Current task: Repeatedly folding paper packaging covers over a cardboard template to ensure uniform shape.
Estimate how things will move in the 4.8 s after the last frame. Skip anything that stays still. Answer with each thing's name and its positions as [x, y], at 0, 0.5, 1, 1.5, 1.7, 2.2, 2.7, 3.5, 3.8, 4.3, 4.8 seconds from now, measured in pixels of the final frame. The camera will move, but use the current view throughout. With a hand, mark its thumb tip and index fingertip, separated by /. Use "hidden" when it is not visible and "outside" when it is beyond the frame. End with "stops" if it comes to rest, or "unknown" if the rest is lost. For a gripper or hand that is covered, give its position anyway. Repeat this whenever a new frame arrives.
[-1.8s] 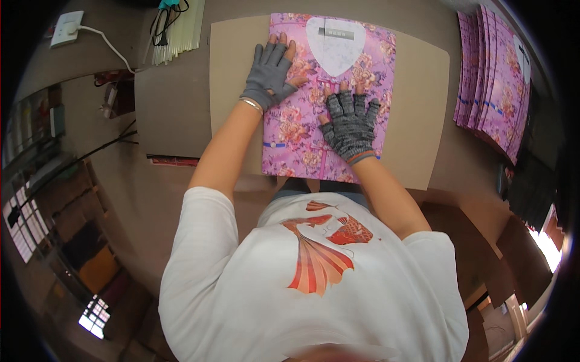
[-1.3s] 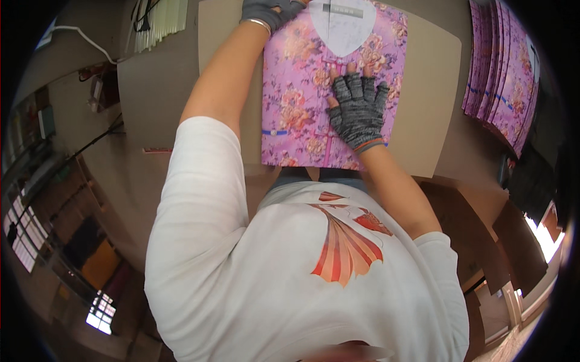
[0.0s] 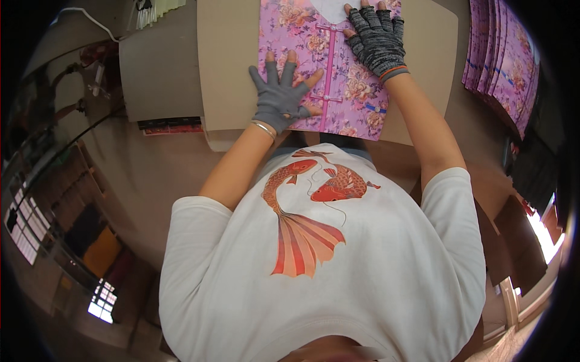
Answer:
pink floral paper cover: [328, 56] [330, 50] [333, 42] [333, 53] [331, 56] [342, 61] [414, 63] [516, 64] stops
pink floral paper cover: [227, 59] [227, 59] [227, 59] [227, 59] [227, 59] [227, 59] [227, 59] [227, 59] [227, 59] [339, 50] [344, 56]
left hand: [320, 112]/[319, 70] [321, 110]/[323, 70] [317, 118]/[319, 77] [317, 111]/[319, 69] [315, 105]/[316, 66] [294, 120]/[289, 87] [339, 129]/[341, 89] [279, 81]/[267, 52] [210, 76]/[182, 73] [219, 76]/[192, 69] [228, 81]/[212, 46]
right hand: [349, 35]/[352, 8] [347, 36]/[354, 8] outside [350, 122]/[352, 93] [349, 147]/[354, 122] [371, 127]/[371, 112] [399, 113]/[395, 115] [507, 116]/[505, 114] [420, 103]/[441, 98] [443, 104]/[445, 92] [441, 113]/[448, 95]

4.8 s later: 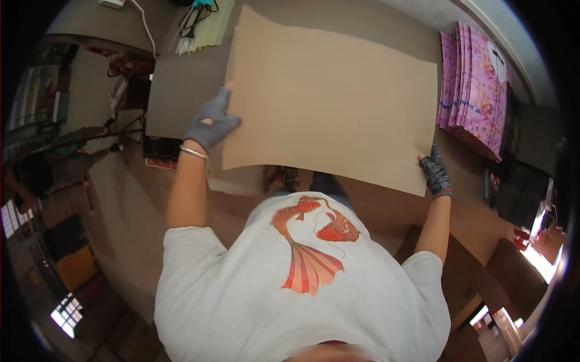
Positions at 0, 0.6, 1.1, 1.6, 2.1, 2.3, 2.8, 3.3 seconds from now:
left hand: [242, 116]/[234, 86] [306, 141]/[316, 93] [294, 145]/[314, 95] [308, 145]/[312, 91] [320, 140]/[321, 94] [319, 138]/[323, 98] [315, 141]/[319, 104] [317, 142]/[320, 98]
right hand: [419, 156]/[425, 141] [428, 116]/[411, 98] [335, 119]/[349, 85] [322, 116]/[332, 91] [325, 116]/[335, 90] [331, 112]/[340, 86] [366, 41]/[378, 25] [337, 136]/[338, 120]

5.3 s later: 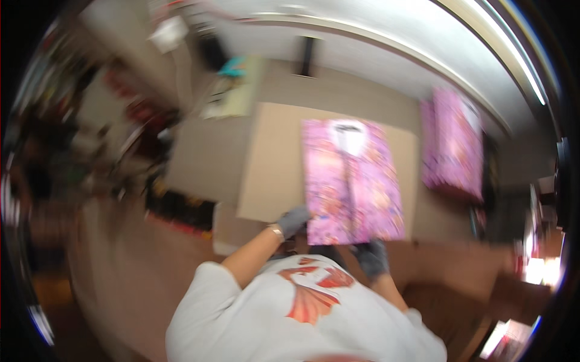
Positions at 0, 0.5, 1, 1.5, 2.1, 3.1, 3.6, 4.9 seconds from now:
pink floral paper cover: [352, 181] [456, 165] [455, 145] [465, 147] stops
pink floral paper cover: [274, 163] [274, 163] [274, 163] [274, 163] [334, 174] [354, 179] [347, 181] [336, 178]
left hand: [316, 212]/[318, 217] [317, 207]/[317, 205] [276, 196]/[272, 188] [258, 195]/[232, 179] [245, 184]/[237, 178] [312, 212]/[327, 171] [306, 216]/[324, 172] [330, 192]/[332, 156]
right hand: [367, 237]/[362, 233] [452, 212]/[451, 211] [470, 191]/[468, 190] [402, 213]/[418, 207] [419, 214]/[419, 202] [428, 185]/[416, 170] [401, 185]/[395, 162] [337, 181]/[348, 160]

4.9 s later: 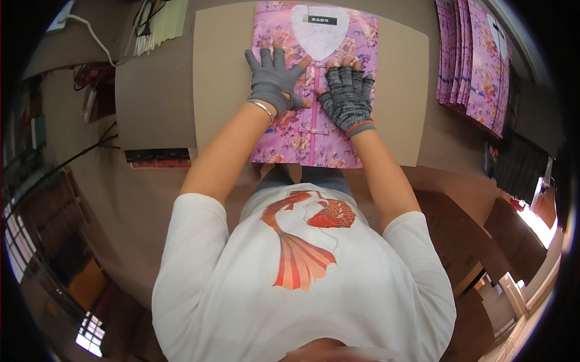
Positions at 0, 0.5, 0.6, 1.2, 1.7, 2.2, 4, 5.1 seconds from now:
pink floral paper cover: [315, 86] [314, 84] [314, 85] [319, 82] [314, 88] [317, 89] [490, 68] [490, 68]
pink floral paper cover: [223, 77] [223, 77] [223, 77] [223, 77] [223, 77] [223, 77] [223, 77] [328, 89]
left hand: [309, 104]/[306, 57] [305, 104]/[307, 64] [303, 103]/[305, 63] [303, 104]/[310, 60] [297, 28]/outside [290, 170]/[280, 135] [217, 118]/[188, 106] [281, 139]/[268, 71]
right hand: [318, 88]/[331, 60] [360, 18]/[374, 0] [348, 70]/[355, 43] [321, 83]/[324, 59] [321, 86]/[323, 61] [347, 63]/[351, 44] [444, 127]/[444, 127] [428, 139]/[431, 120]

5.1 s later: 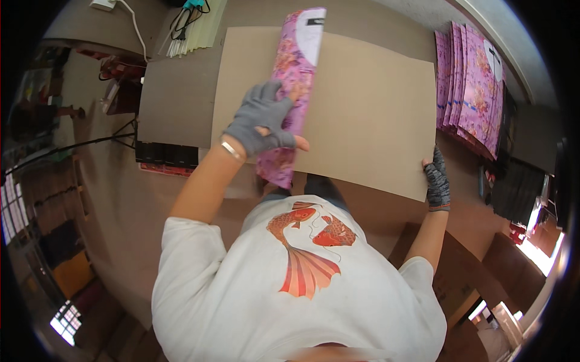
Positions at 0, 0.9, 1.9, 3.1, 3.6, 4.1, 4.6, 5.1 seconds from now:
pink floral paper cover: [340, 107] [337, 108] [324, 106] [325, 104] [325, 105] [324, 99] [324, 101] [322, 108]
left hand: [296, 144]/[292, 84] [293, 147]/[312, 96] [300, 149]/[308, 90] [318, 138]/[318, 97] [314, 137]/[318, 106] [315, 137]/[317, 100] [307, 122]/[313, 87] [303, 40]/[293, 13]
right hand: [426, 158]/[430, 143] [388, 122]/[391, 94] [323, 122]/[327, 98] [323, 122]/[333, 93] [364, 39]/[377, 24] [335, 188]/[338, 162] [325, 106]/[329, 85] [322, 110]/[326, 88]

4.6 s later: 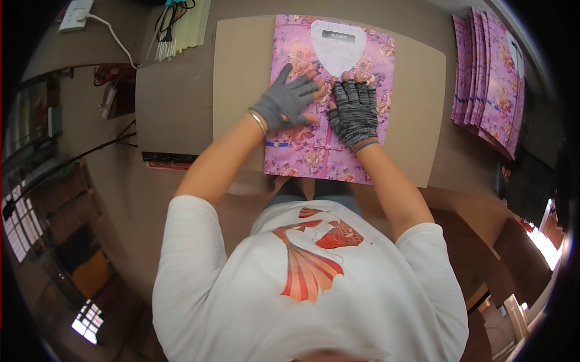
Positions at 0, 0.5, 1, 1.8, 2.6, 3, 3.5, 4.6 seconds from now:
pink floral paper cover: [331, 98] [329, 103] [329, 103] [443, 101] [505, 88] stops
pink floral paper cover: [241, 77] [241, 77] [241, 77] [241, 77] [241, 77] [337, 97] [333, 105] [329, 100]
left hand: [314, 121]/[318, 82] [303, 28]/outside [281, 182]/[275, 151] [335, 183]/[346, 167] [235, 127]/[213, 113] [229, 125]/[206, 119] [219, 118]/[210, 89] [308, 142]/[312, 84]
right hand: [332, 103]/[336, 79] [330, 107]/[333, 82] [350, 142]/[365, 121] [445, 165]/[439, 167] [451, 142]/[454, 137] [427, 148]/[438, 139] [435, 154]/[443, 136] [329, 120]/[335, 94]

